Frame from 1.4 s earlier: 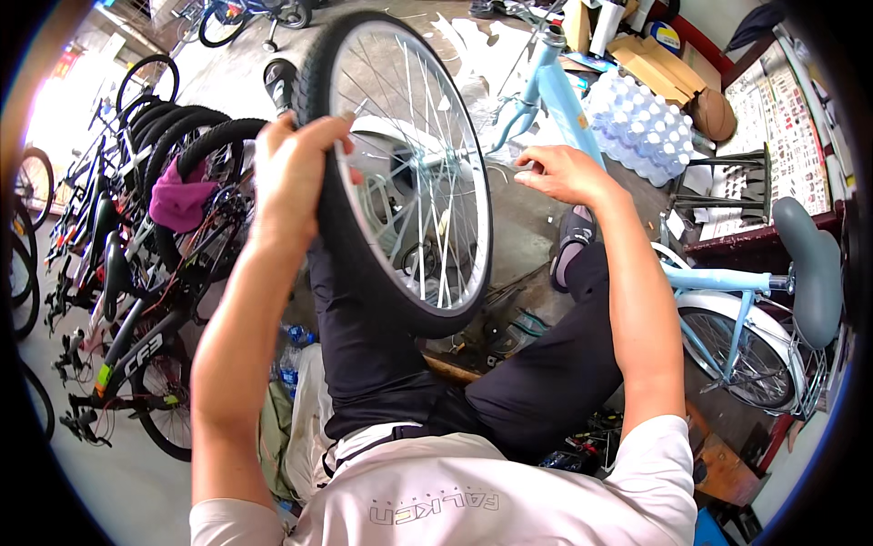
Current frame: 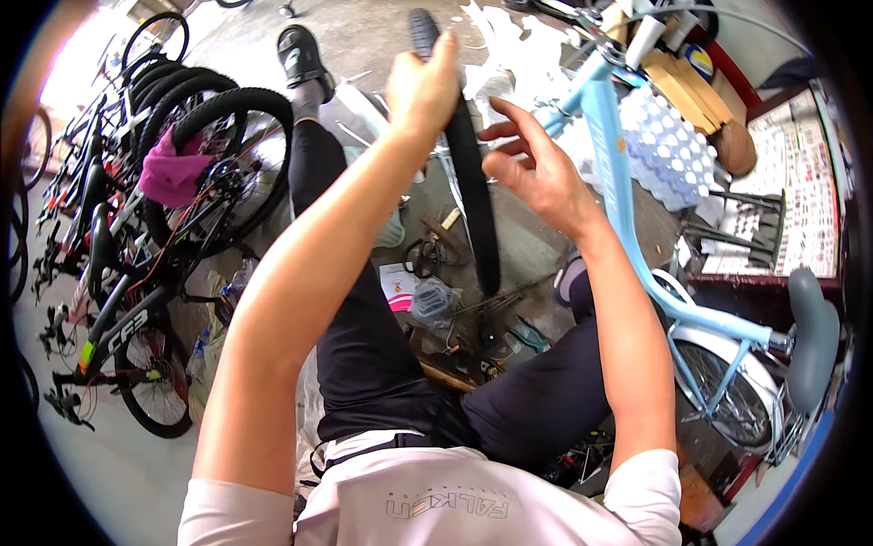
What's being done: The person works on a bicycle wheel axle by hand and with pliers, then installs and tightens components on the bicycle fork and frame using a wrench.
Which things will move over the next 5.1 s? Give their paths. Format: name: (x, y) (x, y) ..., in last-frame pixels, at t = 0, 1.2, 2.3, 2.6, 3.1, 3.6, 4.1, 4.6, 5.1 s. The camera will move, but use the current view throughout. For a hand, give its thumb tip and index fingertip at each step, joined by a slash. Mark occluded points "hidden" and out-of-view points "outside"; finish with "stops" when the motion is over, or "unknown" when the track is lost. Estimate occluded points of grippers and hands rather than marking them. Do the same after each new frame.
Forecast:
bicycle wheel with black tire: (461, 157) (481, 140) (481, 146) (478, 146) (475, 146) (470, 145) (469, 149) (469, 144) (470, 141)
black plastic axle protector disc: hidden (429, 145) (418, 150) (415, 151) (443, 155) (435, 161) (427, 206) hidden hidden
left hand: (446, 39)/(436, 67) (402, 142)/(408, 148) (412, 133)/(412, 137) (411, 132)/(421, 137) (453, 169)/(437, 143) (437, 173)/(440, 149) (422, 187)/(427, 174) (412, 153)/(418, 149) (425, 146)/(436, 146)
right hand: (485, 162)/(496, 109) (555, 131)/(547, 129) (532, 135)/(529, 125) (527, 136)/(523, 128) (521, 138)/(517, 130) (513, 137)/(510, 141) (512, 145)/(512, 146) (515, 144)/(518, 141) (513, 143)/(520, 142)

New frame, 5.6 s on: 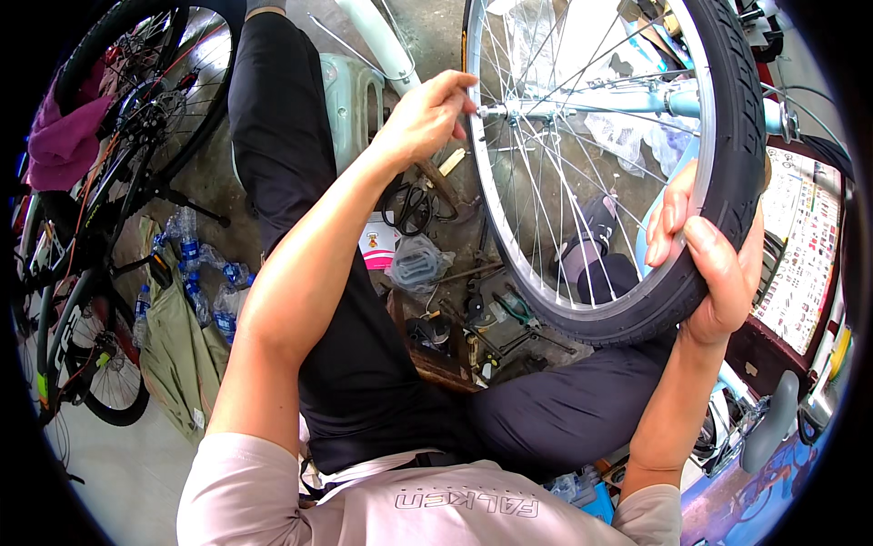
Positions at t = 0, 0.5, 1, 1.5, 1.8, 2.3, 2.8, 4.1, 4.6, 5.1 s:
left hand: (461, 103)/(481, 86) (453, 133)/(485, 101) (489, 121)/(485, 102) (489, 133)/(480, 106) (494, 120)/(483, 107) (499, 101)/(474, 120) (479, 113)/(471, 108) (501, 105)/(466, 121) (495, 107)/(475, 135) (486, 102)/(467, 132)
right hand: (697, 218)/(682, 192) (697, 214)/(682, 203) (676, 225)/(672, 198) (709, 224)/(698, 190) (715, 225)/(698, 200) (717, 232)/(700, 191) (571, 166)/(578, 128) (572, 144)/(566, 134) (563, 140)/(556, 125) (575, 144)/(569, 130)

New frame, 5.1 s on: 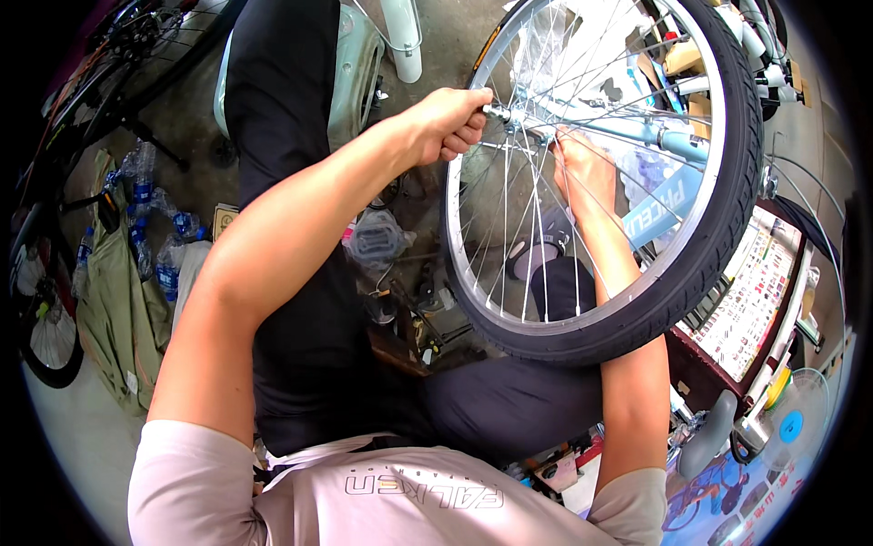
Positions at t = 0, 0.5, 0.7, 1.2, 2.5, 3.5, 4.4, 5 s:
left hand: (491, 95)/(467, 119) (492, 119)/(480, 105) (487, 93)/(468, 126) (494, 123)/(490, 102) (500, 122)/(485, 114) (499, 145)/(504, 93) (469, 55)/(460, 54) (472, 65)/(461, 68)
right hand: (562, 154)/(558, 139) (562, 153)/(558, 139) (561, 150)/(555, 138) (556, 144)/(552, 133) (559, 148)/(559, 133) (799, 282)/(772, 180) (734, 205)/(737, 155) (727, 211)/(722, 166)

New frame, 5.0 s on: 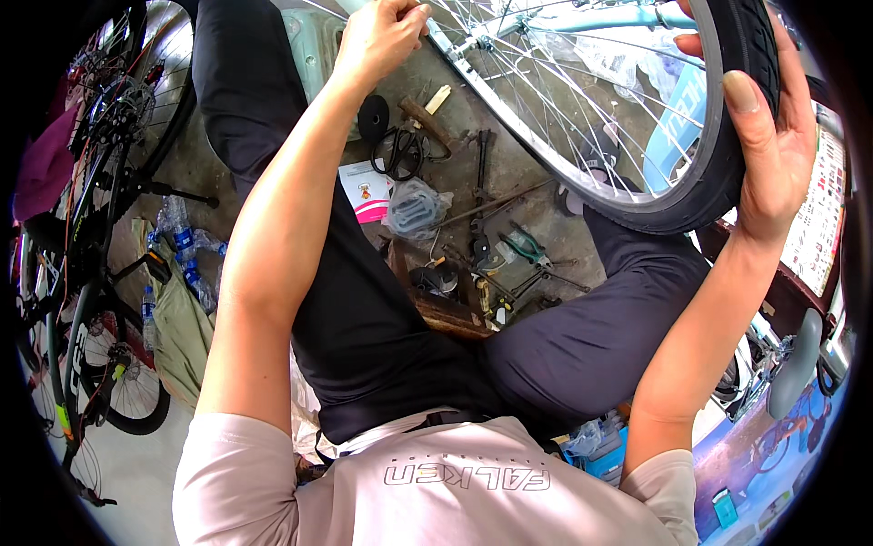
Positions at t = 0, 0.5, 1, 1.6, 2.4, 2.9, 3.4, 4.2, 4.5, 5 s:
bicycle wheel with black tire: (600, 61) (605, 61) (604, 51) (615, 33) (608, 24) (600, 35) (580, 18) (578, 29) (569, 33) (562, 43)
green-handled pliers: (525, 247) (525, 247) (525, 247) (525, 247) (508, 219) (491, 193) (478, 85) (466, 76) (462, 77) (456, 66)
left hand: (430, 9)/(426, 17) (442, 25)/(432, 33) (500, 226)/(496, 219) (507, 256)/(508, 248) (520, 262)/(512, 251) (453, 248)/(455, 228) (504, 135)/(487, 125) (502, 114)/(465, 92) (499, 116)/(463, 96) (475, 112)/(448, 101)
right hand: (755, 63)/(728, 15) (751, 62)/(717, 22) (751, 42)/outside (762, 43)/(717, 11) (744, 49)/(713, 9) (712, 46)/(696, 6) (727, 43)/outside (711, 47)/(696, 1) (655, 46)/outside (745, 66)/outside

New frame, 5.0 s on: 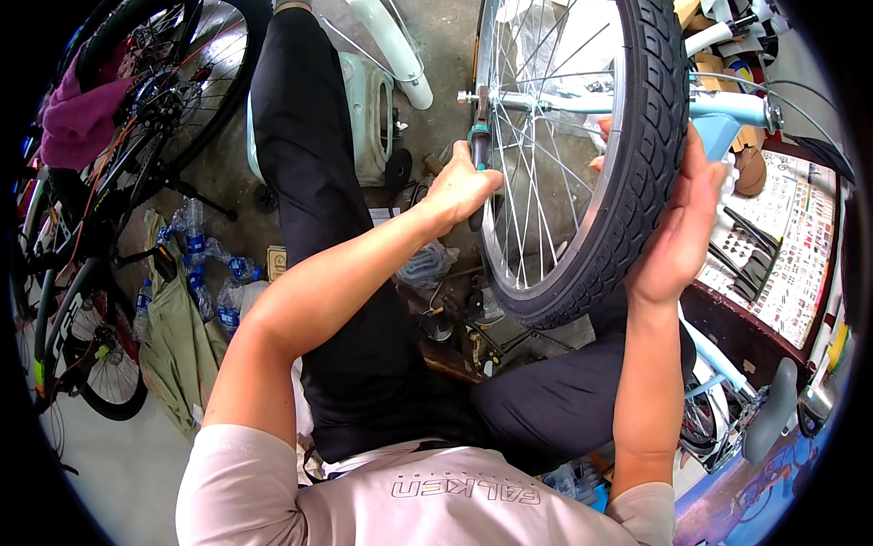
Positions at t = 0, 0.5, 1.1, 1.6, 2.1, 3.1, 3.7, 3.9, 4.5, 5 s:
bicycle wheel with black tire: (576, 130) (574, 118) (578, 119) (581, 125) (583, 127) (583, 130) (586, 132) (591, 125) (592, 121) (591, 135)
right hand: (718, 157)/(655, 96) (544, 122)/(542, 108) (555, 124)/(559, 111) (570, 130)/(557, 106) (562, 130)/(561, 120) (560, 125)/(558, 111) (566, 128)/(564, 112) (565, 134)/(565, 119) (561, 127)/(558, 112) (779, 151)/(743, 88)

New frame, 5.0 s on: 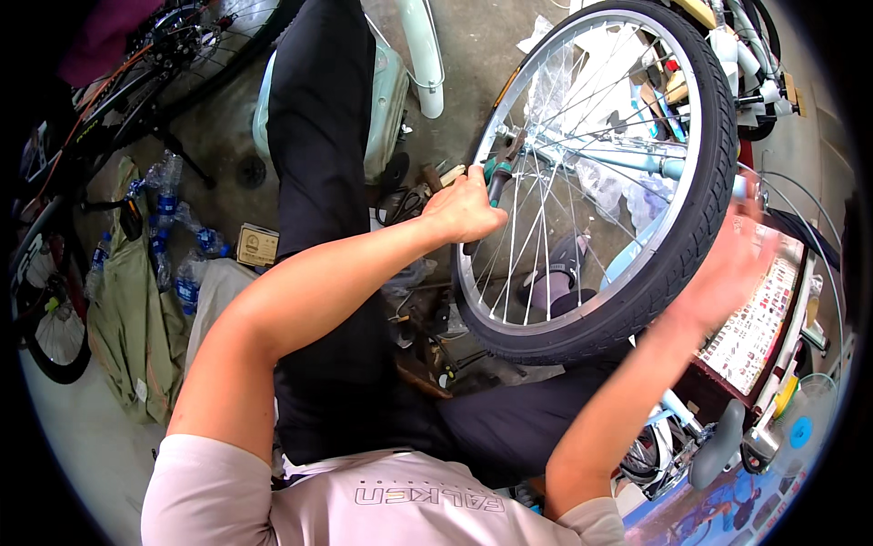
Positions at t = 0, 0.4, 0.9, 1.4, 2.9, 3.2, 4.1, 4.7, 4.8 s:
bicycle wheel with black tire: (593, 180) (615, 196) (636, 206) (592, 180) (591, 189) stops
green-handled pliers: (499, 168) (484, 194) (454, 213) (424, 233) stops
left hand: (498, 215)/(473, 181) (471, 222)/(449, 180) (426, 250)/(415, 233) (507, 127)/(498, 130) (522, 139)/(511, 139) stops
right hand: (763, 231)/(744, 174) (689, 187)/(709, 142) (707, 189)/(721, 155) (713, 209)/(696, 170) (583, 165)/(563, 160) stops

